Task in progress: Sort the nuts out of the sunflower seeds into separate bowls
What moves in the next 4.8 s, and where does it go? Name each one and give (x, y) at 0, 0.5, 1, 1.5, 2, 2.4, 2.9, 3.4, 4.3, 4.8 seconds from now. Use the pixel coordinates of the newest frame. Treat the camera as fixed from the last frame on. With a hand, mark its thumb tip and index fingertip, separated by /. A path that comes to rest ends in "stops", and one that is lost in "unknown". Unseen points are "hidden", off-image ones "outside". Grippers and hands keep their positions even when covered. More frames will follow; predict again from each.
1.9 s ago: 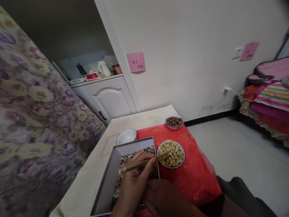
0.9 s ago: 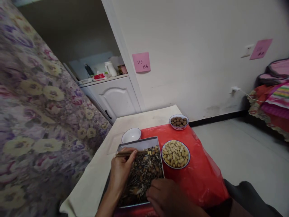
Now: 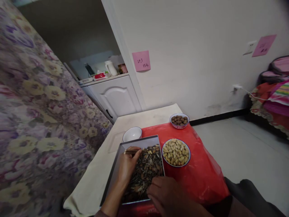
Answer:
pair of wooden chopsticks: (135, 152) (124, 155) (151, 157) (146, 156) (130, 150) (134, 150) (135, 151) (129, 155) (154, 159) (135, 157)
peanut in shell: hidden (146, 150) (175, 152) hidden hidden hidden hidden hidden hidden hidden
peanut in shell: hidden hidden hidden hidden hidden hidden hidden (147, 151) (176, 153) hidden
left hand: (143, 149)/(141, 150) (132, 152)/(131, 152) (160, 154)/(162, 154) (155, 153)/(157, 152) (137, 147)/(137, 148) (141, 147)/(141, 150) (143, 148)/(143, 149) (136, 152)/(136, 152) (163, 156)/(165, 158) (146, 152)/(148, 151)
right hand: (151, 196)/(152, 201) (151, 196)/(153, 201) (152, 198)/(150, 199) (152, 196)/(153, 201) (152, 196)/(152, 201) (152, 197)/(153, 202) (152, 196)/(153, 201) (152, 197)/(153, 202) (150, 196)/(146, 194) (153, 197)/(154, 200)

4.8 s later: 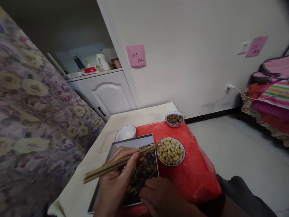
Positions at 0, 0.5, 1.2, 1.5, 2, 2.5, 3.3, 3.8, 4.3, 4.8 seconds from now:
pair of wooden chopsticks: (125, 161) (113, 152) (121, 152) (121, 153) (118, 157) (130, 157) (134, 151) (119, 153) (121, 152) (122, 153)
peanut in shell: hidden hidden hidden hidden (137, 153) (160, 146) hidden hidden hidden hidden
left hand: (138, 154)/(139, 154) (121, 148)/(120, 149) (129, 149)/(129, 150) (130, 149)/(129, 149) (124, 154)/(124, 154) (141, 153)/(142, 152) (144, 147)/(145, 145) (125, 150)/(126, 151) (129, 149)/(129, 151) (130, 150)/(130, 151)

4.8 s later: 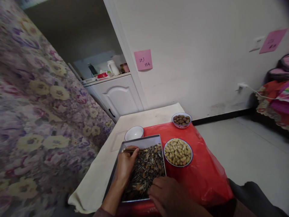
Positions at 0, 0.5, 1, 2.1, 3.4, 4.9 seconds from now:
pair of wooden chopsticks: (132, 151) (125, 157) (145, 157) (127, 154) (116, 157) (114, 159)
peanut in shell: hidden (147, 148) (171, 145) hidden hidden hidden
left hand: (139, 148)/(139, 149) (133, 155)/(134, 153) (155, 153)/(157, 152) (137, 149)/(138, 146) (122, 154)/(124, 161) (122, 156)/(123, 156)

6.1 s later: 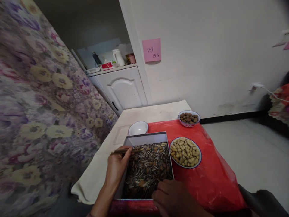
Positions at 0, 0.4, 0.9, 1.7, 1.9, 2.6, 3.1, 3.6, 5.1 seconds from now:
pair of wooden chopsticks: (124, 152) (124, 151) (124, 151) (124, 152) (123, 153) (144, 158) (166, 150) (132, 148) (143, 147)
peanut in shell: hidden hidden hidden hidden hidden (179, 147) (193, 145) hidden hidden
left hand: (132, 149)/(132, 149) (132, 148)/(133, 148) (131, 148)/(131, 148) (132, 148)/(132, 149) (130, 149)/(131, 149) (156, 155)/(158, 153) (175, 149)/(178, 148) (139, 145)/(140, 143) (151, 144)/(151, 145)
right hand: (155, 201)/(158, 205) (155, 201)/(158, 204) (156, 202)/(158, 204) (156, 202)/(158, 204) (156, 201)/(159, 204) (154, 201)/(158, 200) (151, 200)/(153, 196) (154, 200)/(158, 201) (156, 201)/(158, 202)

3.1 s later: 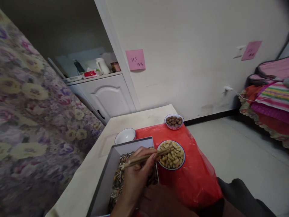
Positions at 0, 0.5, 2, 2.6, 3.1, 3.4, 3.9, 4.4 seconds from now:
pair of wooden chopsticks: (147, 157) (114, 160) (129, 157) (129, 157) (127, 158) (119, 164) (141, 162) (150, 156)
peanut in shell: hidden hidden hidden hidden hidden (141, 153) (166, 150) hidden
left hand: (156, 154)/(159, 154) (122, 155)/(123, 153) (136, 153)/(137, 154) (137, 153)/(138, 154) (135, 154)/(137, 155) (128, 160)/(129, 158) (150, 159)/(153, 156) (158, 155)/(161, 153)
right hand: (137, 213)/(140, 208) (139, 213)/(144, 212) (142, 213)/(144, 214) (143, 213)/(144, 214) (142, 214)/(144, 213) (142, 213)/(144, 213) (139, 215)/(142, 210) (137, 213)/(140, 210)

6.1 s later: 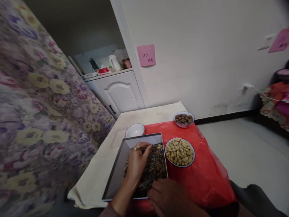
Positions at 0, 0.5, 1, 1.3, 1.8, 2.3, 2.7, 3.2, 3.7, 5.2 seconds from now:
pair of wooden chopsticks: (144, 148) (145, 149) (134, 153) (138, 155) (157, 153) (128, 154) (140, 150) (143, 149) (146, 148) (154, 160)
peanut in shell: hidden hidden (153, 146) (167, 142) (180, 145) hidden hidden hidden hidden hidden
left hand: (150, 146)/(152, 147) (151, 146)/(153, 148) (140, 150)/(141, 149) (147, 153)/(149, 150) (165, 151)/(168, 150) (136, 148)/(137, 146) (147, 146)/(148, 148) (150, 146)/(151, 147) (152, 146)/(153, 145) (159, 159)/(163, 156)

